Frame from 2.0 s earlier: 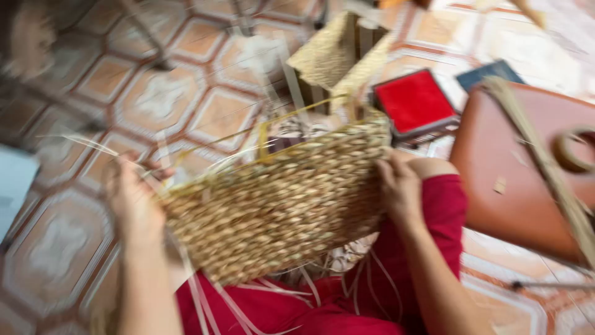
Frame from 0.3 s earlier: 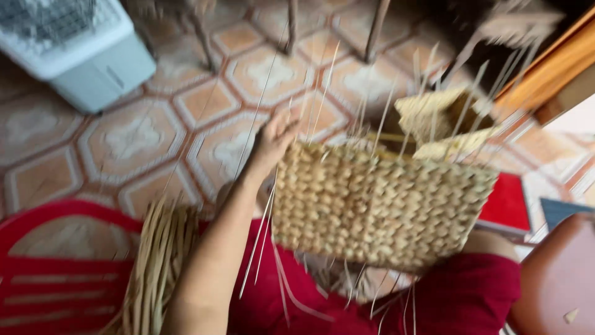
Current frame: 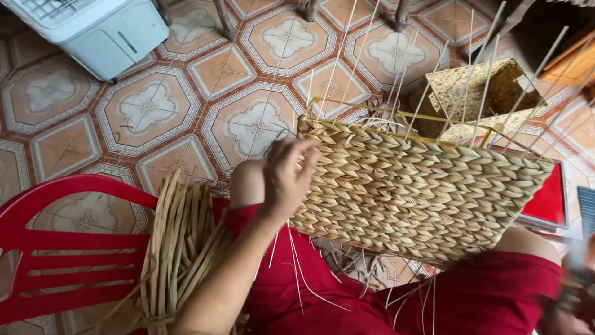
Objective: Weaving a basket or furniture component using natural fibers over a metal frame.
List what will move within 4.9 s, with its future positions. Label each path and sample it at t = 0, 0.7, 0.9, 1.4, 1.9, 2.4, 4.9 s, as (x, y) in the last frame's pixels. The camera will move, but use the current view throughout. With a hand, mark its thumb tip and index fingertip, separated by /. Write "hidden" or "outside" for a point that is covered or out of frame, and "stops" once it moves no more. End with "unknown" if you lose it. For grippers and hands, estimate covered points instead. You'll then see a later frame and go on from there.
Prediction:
yellow metal basket frame with woven fiber panel: (414, 194) (408, 188) (418, 186) (407, 192) (409, 196) (428, 186) (432, 158)
scissors with dark handles: hidden (395, 166) (395, 164) (571, 254) (550, 245) (540, 273) hidden
left hand: (317, 149)/(313, 141) (344, 134)/(337, 133) (340, 118)/(334, 115) (296, 180)/(296, 176) (292, 171)/(294, 175) (408, 212)/(413, 202) (330, 141)/(329, 131)

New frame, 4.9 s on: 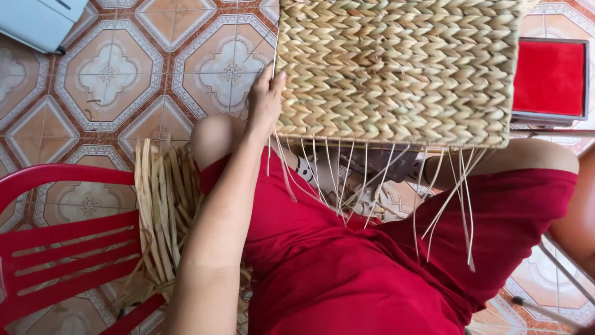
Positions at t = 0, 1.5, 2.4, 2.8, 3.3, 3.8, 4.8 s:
yellow metal basket frame with woven fiber panel: (395, 67) (393, 74) outside outside outside outside (411, 45)
left hand: (282, 72)/(281, 62) (281, 71)/(282, 69) outside outside outside outside outside
right hand: (575, 208)/(577, 199) (505, 112)/(492, 103) outside outside/(587, 21) outside (481, 64)/(470, 63) outside

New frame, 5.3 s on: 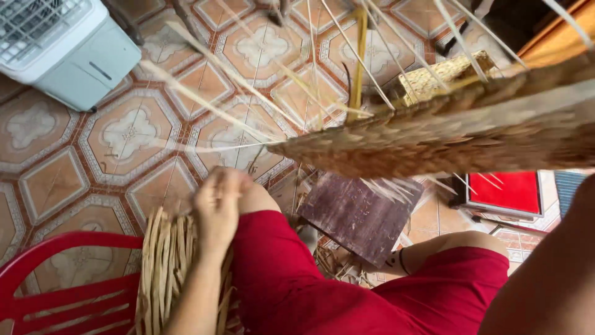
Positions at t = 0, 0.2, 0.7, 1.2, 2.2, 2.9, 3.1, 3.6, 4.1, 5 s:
yellow metal basket frame with woven fiber panel: (399, 147) (399, 129) (377, 179) (381, 194) (386, 186) stops
left hand: (226, 170)/(234, 176) (258, 154)/(238, 120) (264, 179)/(270, 177) (281, 190)/(286, 191) (358, 216)/(363, 199) (351, 243)/(361, 234) (336, 229)/(353, 200) (356, 215)/(364, 197) (322, 213)/(320, 208) (305, 178)/(296, 144)

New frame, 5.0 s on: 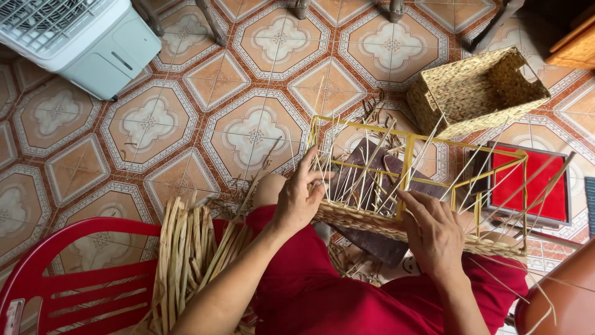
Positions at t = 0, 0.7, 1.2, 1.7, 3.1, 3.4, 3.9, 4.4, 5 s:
yellow metal basket frame with woven fiber panel: (409, 197) (410, 200) (415, 183) (518, 139) (424, 204) stops
left hand: (323, 183)/(313, 149) (359, 241)/(353, 229) (415, 187)/(411, 179) (351, 131)/(363, 115) (279, 196)/(284, 198) (323, 190)/(319, 171) (302, 180)/(308, 173) (333, 200)/(335, 186) (319, 172)/(314, 196)
right hand: (406, 215)/(401, 190) (409, 215)/(407, 193) (421, 270)/(415, 253) (545, 232)/(554, 203) (415, 253)/(420, 239) (413, 250)/(417, 235) stops

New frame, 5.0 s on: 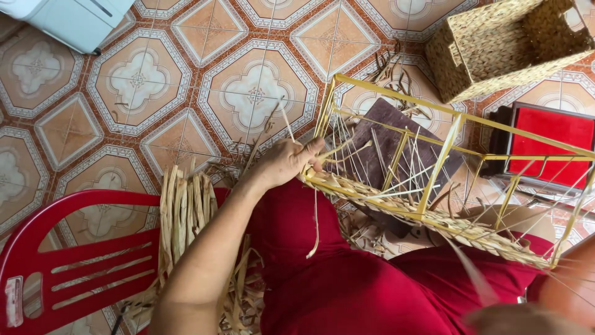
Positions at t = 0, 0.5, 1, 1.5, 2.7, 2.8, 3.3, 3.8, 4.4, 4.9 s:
yellow metal basket frame with woven fiber panel: (439, 186) (443, 189) (445, 193) (436, 209) (431, 211) (430, 211) (432, 210) (433, 197) (443, 198) (437, 211)
left hand: (322, 150)/(316, 175) (292, 174)/(300, 153) (327, 176)/(325, 172) (316, 199)/(315, 197) (272, 161)/(284, 159) (297, 158)/(304, 156) (327, 152)/(333, 151) (277, 163)/(283, 153) (334, 206)/(326, 196) (334, 227)/(326, 224)

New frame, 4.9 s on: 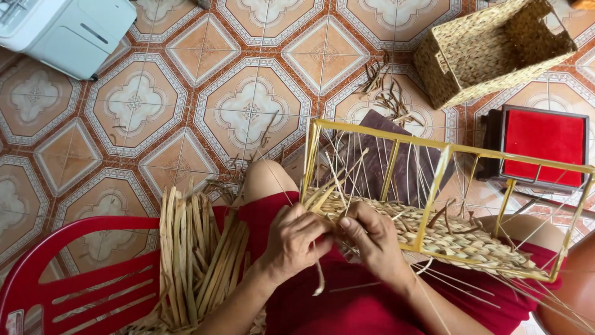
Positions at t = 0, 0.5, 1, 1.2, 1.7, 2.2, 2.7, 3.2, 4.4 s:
left hand: (334, 234)/(326, 232) (332, 225)/(323, 225) (332, 211)/(324, 208) (333, 207)/(326, 204) (334, 216)/(327, 209) (346, 223)/(338, 220) (345, 221)/(337, 214) (338, 226)/(341, 221) (350, 222)/(345, 219)
right hand: (343, 222)/(347, 234) (341, 210)/(340, 219) (342, 184)/(338, 193) (348, 185)/(347, 181) (369, 200)/(361, 200) (374, 265)/(364, 260) (354, 214)/(361, 197) (349, 227)/(351, 225) (355, 178)/(354, 182)

